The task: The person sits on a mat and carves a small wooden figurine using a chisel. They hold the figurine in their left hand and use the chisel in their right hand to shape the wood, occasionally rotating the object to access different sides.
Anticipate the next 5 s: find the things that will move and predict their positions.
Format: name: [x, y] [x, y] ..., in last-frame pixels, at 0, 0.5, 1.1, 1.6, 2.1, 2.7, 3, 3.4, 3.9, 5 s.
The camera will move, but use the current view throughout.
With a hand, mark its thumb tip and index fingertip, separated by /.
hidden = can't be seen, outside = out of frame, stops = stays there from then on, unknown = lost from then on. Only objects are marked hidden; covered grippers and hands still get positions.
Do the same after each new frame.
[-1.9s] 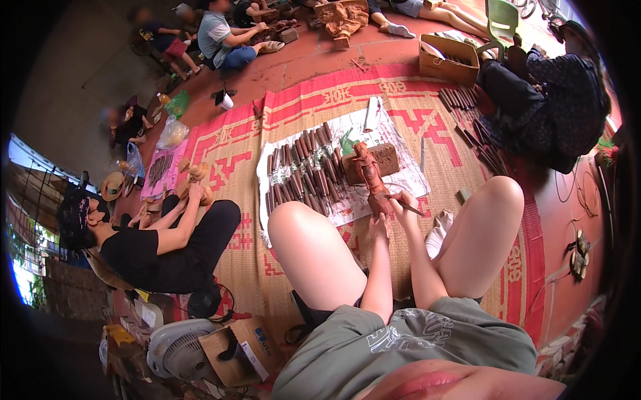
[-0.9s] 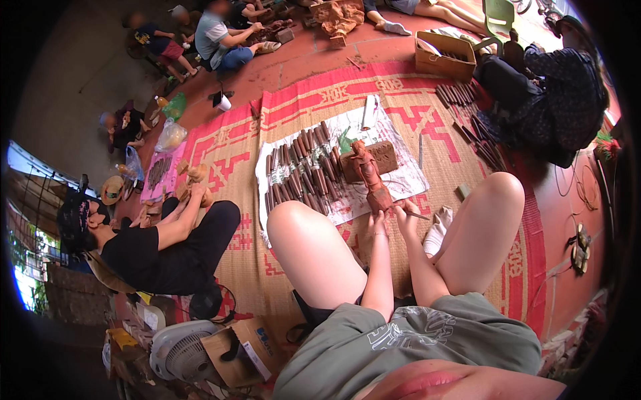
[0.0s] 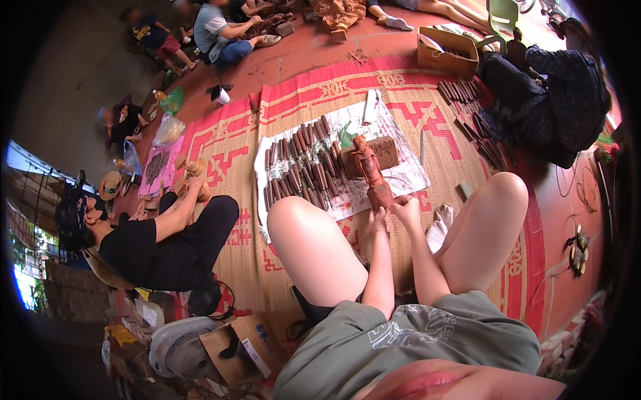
dark-handled carving chisel: [401, 201] [405, 199] [409, 199] [404, 206] [412, 194] [400, 202] [401, 213] [400, 210] [400, 202] [406, 198]
right hand: [393, 203]/[396, 205] [393, 198]/[395, 200] [392, 199]/[394, 202] [390, 202]/[392, 204] [391, 192]/[394, 197] [388, 203]/[389, 204] [387, 204]/[389, 205] [385, 205]/[388, 207] [388, 199]/[390, 200] [386, 193]/[387, 193]

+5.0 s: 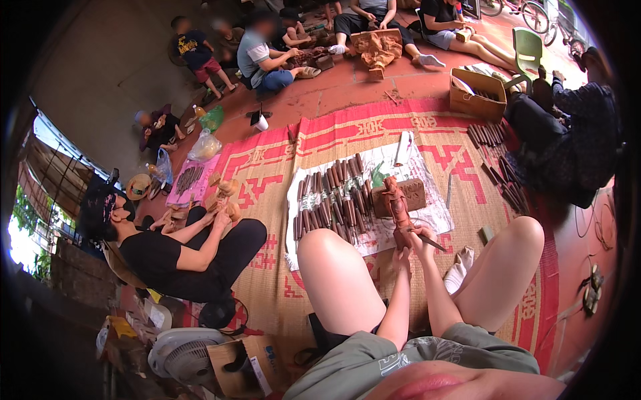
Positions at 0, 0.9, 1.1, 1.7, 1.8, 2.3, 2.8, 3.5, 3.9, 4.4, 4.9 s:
dark-handled carving chisel: [428, 240] [422, 249] [424, 240] [418, 245] [418, 241] [424, 253] [419, 244] [426, 247] [431, 250] [424, 244] [435, 240]
right hand: [409, 233]/[411, 234] [409, 245]/[410, 245] [412, 236]/[413, 236] [412, 243]/[414, 245] [412, 243]/[414, 245] [411, 245]/[412, 244] [410, 237]/[410, 235] [415, 237]/[414, 236] [418, 243]/[417, 244] [413, 237]/[413, 239] [417, 235]/[416, 239]

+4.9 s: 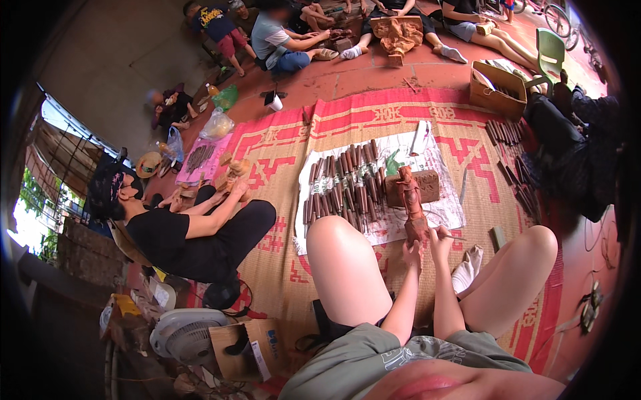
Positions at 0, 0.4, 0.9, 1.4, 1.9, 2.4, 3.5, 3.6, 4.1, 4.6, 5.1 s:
dark-handled carving chisel: [448, 236] [443, 242] [431, 246] [430, 238] [440, 245] [449, 238] [423, 242] [426, 243] [426, 246] [424, 242] [438, 234]
left hand: [415, 238]/[408, 238] [416, 238]/[407, 238] [413, 240]/[405, 239] [414, 236]/[406, 235] [414, 240]/[407, 240] [420, 233]/[403, 230] [410, 243]/[407, 241] [410, 243]/[410, 240] [405, 240]/[410, 243] [402, 242]/[405, 244] [411, 240]/[401, 234]
right hand: [431, 229]/[429, 232] [429, 230]/[429, 231] [421, 242]/[423, 242] [425, 238]/[425, 241] [427, 237]/[427, 239] [439, 232]/[439, 236] [414, 242]/[414, 241] [415, 240]/[415, 238] [418, 238]/[418, 236] [413, 243]/[412, 244] [427, 233]/[426, 233]

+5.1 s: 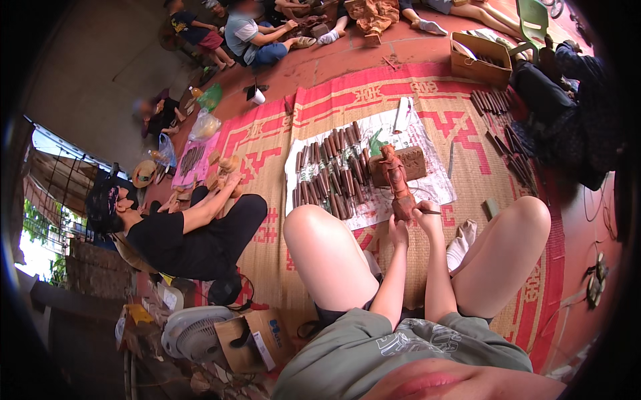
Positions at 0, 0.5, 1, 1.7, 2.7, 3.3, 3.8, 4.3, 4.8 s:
left hand: [402, 219]/[391, 213] [415, 206]/[388, 202] [416, 207]/[388, 201] [410, 207]/[386, 201] [417, 217]/[391, 199] stops

